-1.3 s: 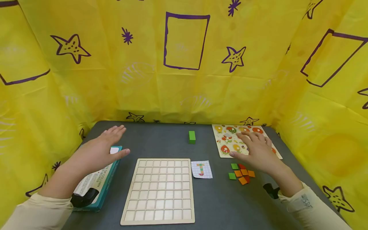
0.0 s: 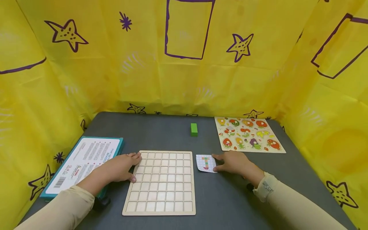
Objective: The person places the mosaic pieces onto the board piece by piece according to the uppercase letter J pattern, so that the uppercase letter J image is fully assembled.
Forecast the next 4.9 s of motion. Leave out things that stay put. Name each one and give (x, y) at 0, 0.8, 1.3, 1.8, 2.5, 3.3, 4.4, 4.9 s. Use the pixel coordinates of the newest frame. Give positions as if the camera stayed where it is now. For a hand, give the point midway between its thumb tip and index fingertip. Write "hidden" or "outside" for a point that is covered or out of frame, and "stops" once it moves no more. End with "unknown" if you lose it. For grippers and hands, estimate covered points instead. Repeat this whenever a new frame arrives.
wooden grid board: (163, 181) (184, 181) stops
letter J pattern card: (206, 164) (227, 163) (222, 159) stops
orange square tile: (254, 166) (254, 166) (254, 166) (254, 166) (253, 160) (181, 161) stops
left hand: (137, 170) (159, 170) stops
right hand: (211, 164) (230, 164) (238, 158) (257, 164) (254, 164) (182, 163) (223, 151) (243, 157)

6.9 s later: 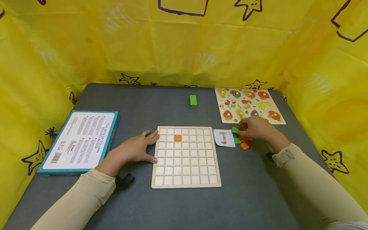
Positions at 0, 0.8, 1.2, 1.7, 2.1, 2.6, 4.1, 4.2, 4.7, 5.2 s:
green square tile: (235, 130) (185, 138) stops
orange square tile: (249, 137) (249, 137) (249, 137) (249, 137) (248, 138) (251, 136) (193, 137) stops
right hand: (236, 133) (186, 140) (186, 139) (245, 135) (251, 140) (252, 140) (192, 140) (193, 139) (242, 137) (244, 140)

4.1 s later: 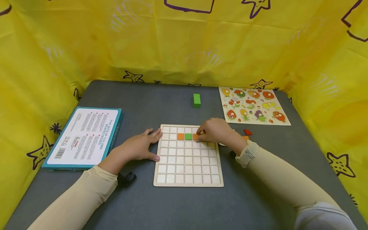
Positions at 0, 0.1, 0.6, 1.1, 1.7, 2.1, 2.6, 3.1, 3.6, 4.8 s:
orange square tile: (246, 138) (246, 138) (246, 138) (246, 139) (246, 138) (247, 136) (214, 138) (190, 143) stops
right hand: (194, 139) (196, 138) (245, 137) (247, 141) (248, 140) (249, 139) (216, 140) (191, 145) (190, 146) (241, 141)

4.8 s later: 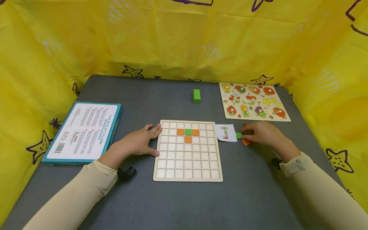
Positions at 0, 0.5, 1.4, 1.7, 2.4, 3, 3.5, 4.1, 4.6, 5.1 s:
green square tile: (239, 135) (242, 135) (189, 148) stops
orange square tile: (246, 142) (246, 142) (246, 142) (246, 142) (247, 142) (247, 141) (233, 137) (188, 154) stops
right hand: (241, 137) (244, 138) (190, 149) (189, 149) (222, 143) (250, 144) (235, 142) (191, 157) (188, 159) (237, 136)

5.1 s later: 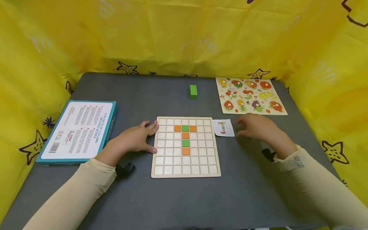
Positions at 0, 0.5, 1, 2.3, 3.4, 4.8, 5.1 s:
red quarter-circle tile: (248, 134) (246, 133) (246, 131) (242, 136) (226, 139) (185, 158) (186, 158)
right hand: (234, 132) (246, 136) (242, 137) (242, 139) (226, 143) (184, 162) (201, 146)

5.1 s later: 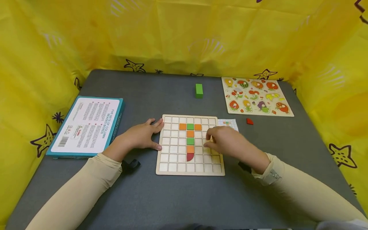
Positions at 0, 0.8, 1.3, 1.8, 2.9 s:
red quarter-circle tile: (250, 121) (249, 120) (253, 122) (252, 124) (181, 156)
right hand: (206, 145) (248, 123) (250, 125) (251, 128) (181, 158)

